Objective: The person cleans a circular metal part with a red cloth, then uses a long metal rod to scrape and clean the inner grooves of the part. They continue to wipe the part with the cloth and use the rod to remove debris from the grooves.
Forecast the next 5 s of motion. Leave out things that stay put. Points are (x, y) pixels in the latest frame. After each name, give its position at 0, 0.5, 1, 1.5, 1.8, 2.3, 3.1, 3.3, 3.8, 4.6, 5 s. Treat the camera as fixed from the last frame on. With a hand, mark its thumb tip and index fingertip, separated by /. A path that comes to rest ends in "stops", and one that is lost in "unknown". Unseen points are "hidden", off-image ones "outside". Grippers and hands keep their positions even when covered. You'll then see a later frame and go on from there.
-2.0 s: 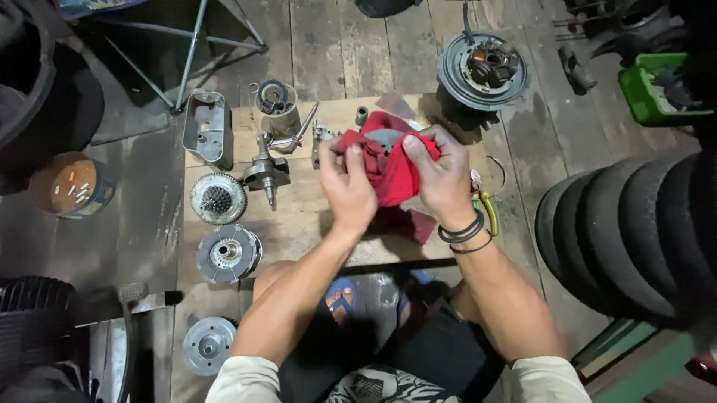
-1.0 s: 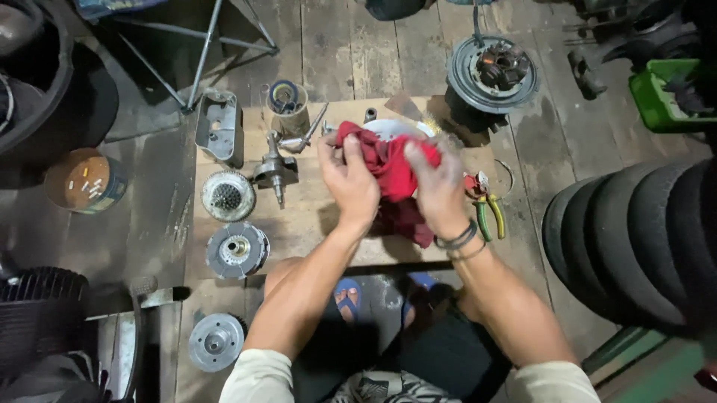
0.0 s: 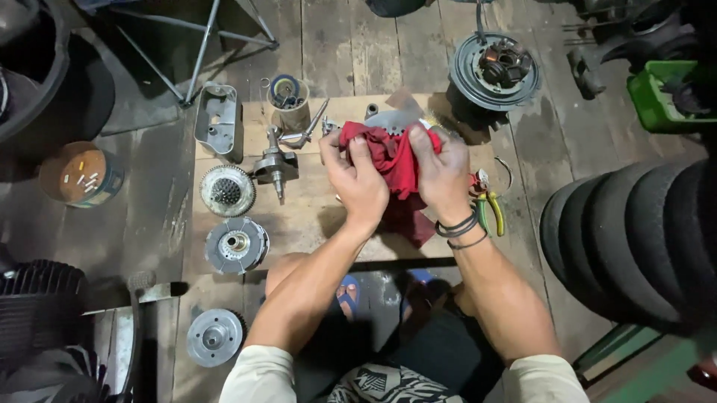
silver ring-shaped metal clutch plate: (391, 143) (388, 150) (387, 147) (370, 131) (375, 122) (414, 138) (352, 122) (343, 119) (374, 110) (402, 125) (411, 134)
red cloth: (393, 168) (390, 176) (390, 175) (389, 157) (403, 151) (367, 174) (361, 161) (367, 170) (386, 155) (408, 161) (415, 173)
left hand: (361, 136)/(359, 136) (355, 137)/(356, 136) (358, 136)/(358, 137) (334, 136)/(332, 133) (353, 140)/(328, 133) (422, 156)/(407, 136) (360, 110)/(346, 106) (342, 105)/(333, 105) (361, 135)/(336, 114) (400, 155)/(371, 131) (402, 158)/(390, 136)
right hand: (410, 132)/(415, 164) (390, 174)/(405, 172) (398, 146)/(411, 175) (451, 147)/(441, 120) (458, 132)/(485, 121) (408, 149)/(428, 95) (386, 194)/(366, 160) (398, 194)/(387, 180) (431, 159)/(445, 126) (427, 132)/(423, 135) (441, 136)/(437, 130)

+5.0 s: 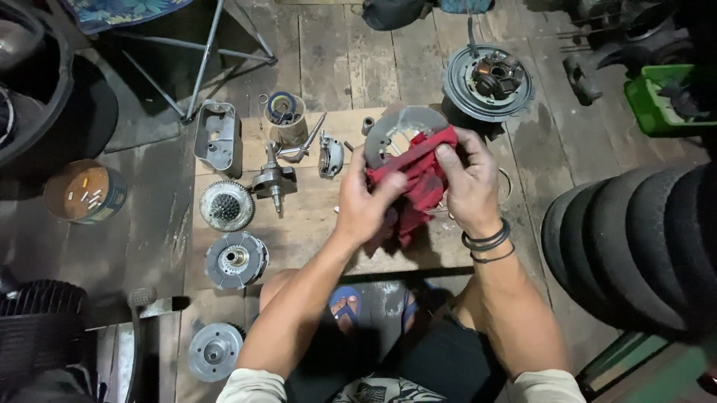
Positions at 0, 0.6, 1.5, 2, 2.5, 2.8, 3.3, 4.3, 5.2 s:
silver ring-shaped metal clutch plate: (408, 144) (389, 145) (382, 155) (388, 160) (349, 142) (350, 146) (369, 155) (364, 152) (363, 130)
red cloth: (412, 184) (394, 192) (391, 198) (401, 192) (362, 209) (377, 205) (383, 210) (372, 210) (369, 232)
left hand: (399, 169)/(386, 147) (360, 153)/(373, 168) (353, 156)/(364, 178) (363, 164)/(374, 183) (320, 150)/(335, 159) (319, 154)/(335, 160) (345, 157)/(357, 172) (339, 148)/(350, 167) (352, 146)/(356, 141)
right hand: (437, 146)/(433, 140) (416, 163)/(414, 141) (416, 154)/(411, 161) (426, 138)/(421, 140) (373, 199)/(370, 197) (405, 170)/(403, 167) (410, 153)/(407, 149) (396, 173)/(397, 168) (389, 166)/(387, 162)

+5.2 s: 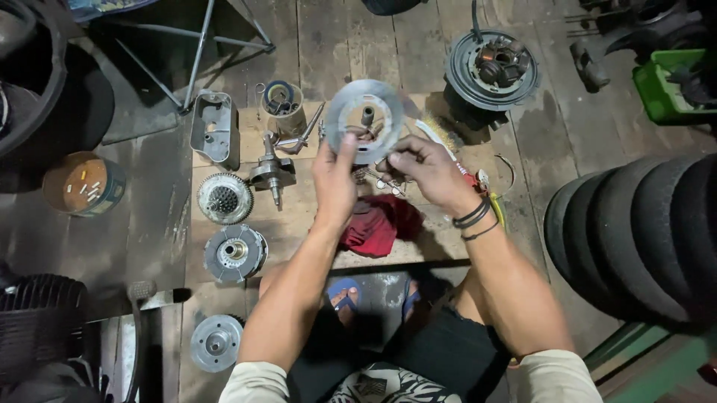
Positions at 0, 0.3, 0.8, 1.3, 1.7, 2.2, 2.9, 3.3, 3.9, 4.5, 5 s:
silver ring-shaped metal clutch plate: (363, 121) (322, 126) (332, 142) (330, 144) (329, 144) (320, 142) (317, 141) (319, 141) stops
long thin metal rod: (417, 165) (417, 165) (417, 165) (409, 155) (413, 150) hidden hidden hidden hidden (425, 160) (441, 149)
left hand: (352, 137)/(356, 132) (303, 132)/(321, 132) (303, 131)/(329, 147) (301, 133)/(329, 151) (300, 135)/(328, 153) (286, 133)/(314, 146) (287, 133)/(313, 146) (289, 134)/(316, 145) stops
right hand: (390, 158)/(388, 153) (447, 132)/(445, 129) (431, 161)/(431, 161) (413, 159)/(419, 154) (413, 153)/(426, 144) (437, 149)/(441, 149) (439, 147)/(436, 136) (435, 146)/(433, 141) (421, 139)/(428, 151) (409, 158)/(411, 148) (424, 142)/(419, 145)

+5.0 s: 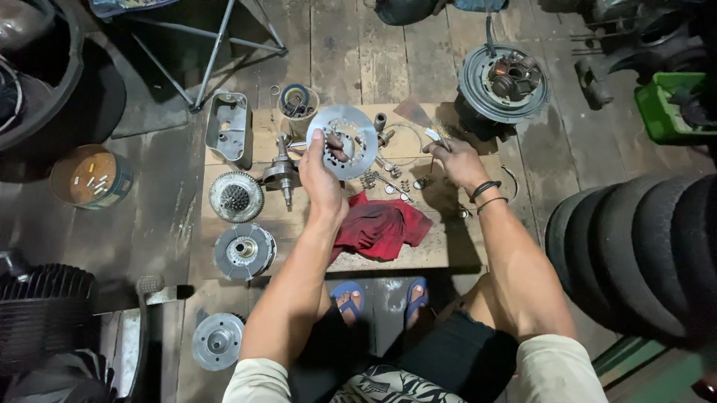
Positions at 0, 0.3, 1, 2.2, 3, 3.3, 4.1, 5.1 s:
silver ring-shaped metal clutch plate: (342, 142) (342, 142) (342, 139) (381, 138) (333, 151) (334, 151) (339, 152) (341, 152)
long thin metal rod: (454, 157) (450, 155) (469, 176) (669, 234) (470, 140) (472, 134) (486, 142) (491, 152)
left hand: (314, 132)/(339, 145) (314, 132)/(339, 145) (306, 129)/(333, 145) (343, 122)/(368, 144) (294, 145)/(321, 165) (295, 145)/(322, 165) (300, 146)/(325, 166) (298, 150)/(325, 168)
right hand: (435, 149)/(430, 152) (431, 159)/(435, 158) (482, 130)/(483, 101) (582, 215)/(582, 196) (386, 171)/(381, 167) (388, 170)/(381, 168) (396, 170)/(390, 170) (397, 169)/(390, 168)

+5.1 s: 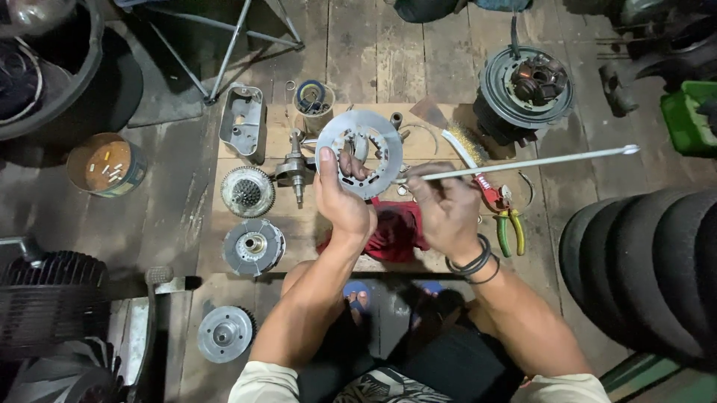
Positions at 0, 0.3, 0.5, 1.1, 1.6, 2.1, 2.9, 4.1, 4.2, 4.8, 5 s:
long thin metal rod: (518, 165) (503, 178) (502, 180) (517, 176) (498, 189) (516, 182) (497, 196) (519, 185) (524, 181) (518, 186) (517, 189)
left hand: (315, 150)/(341, 170) (317, 151)/(344, 171) (318, 150)/(344, 170) (315, 157)/(343, 176) (316, 160)/(342, 177) (314, 161)/(344, 177) (319, 164)/(347, 178) (314, 164)/(343, 180) (312, 165)/(343, 182) (316, 165)/(346, 181) (317, 162)/(345, 179)
right hand: (416, 176)/(409, 174) (405, 193)/(402, 194) (401, 190)/(399, 188) (407, 183)/(404, 181) (397, 192)/(394, 193) (405, 189)/(403, 190) (393, 197)/(391, 196) (406, 184)/(402, 185) (408, 181)/(404, 181) (402, 190)/(403, 189) (407, 189)/(403, 191)

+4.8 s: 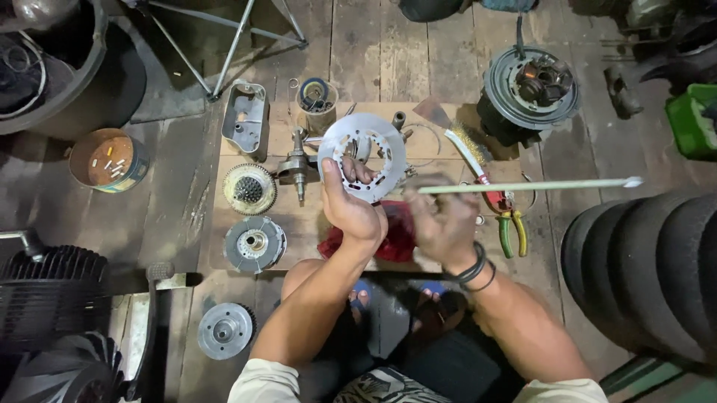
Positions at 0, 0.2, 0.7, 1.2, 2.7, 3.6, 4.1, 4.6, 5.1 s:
long thin metal rod: (522, 186) (521, 189) (540, 141) (530, 147) (518, 160) (507, 175) (502, 177) (496, 183) (494, 187)
left hand: (318, 162)/(348, 178) (319, 158)/(348, 176) (316, 143)/(340, 167) (316, 146)/(342, 167) (324, 150)/(347, 165) (324, 151)/(348, 165) (321, 151)/(348, 171) (317, 153)/(345, 171) (317, 158)/(347, 174)
right hand: (405, 189)/(405, 187) (410, 187)/(405, 190) (461, 156)/(458, 151) (434, 171)/(428, 168) (420, 175)/(413, 172) (403, 190)/(401, 184) (405, 197)/(402, 192) (393, 195)/(392, 192) (388, 195)/(388, 192)

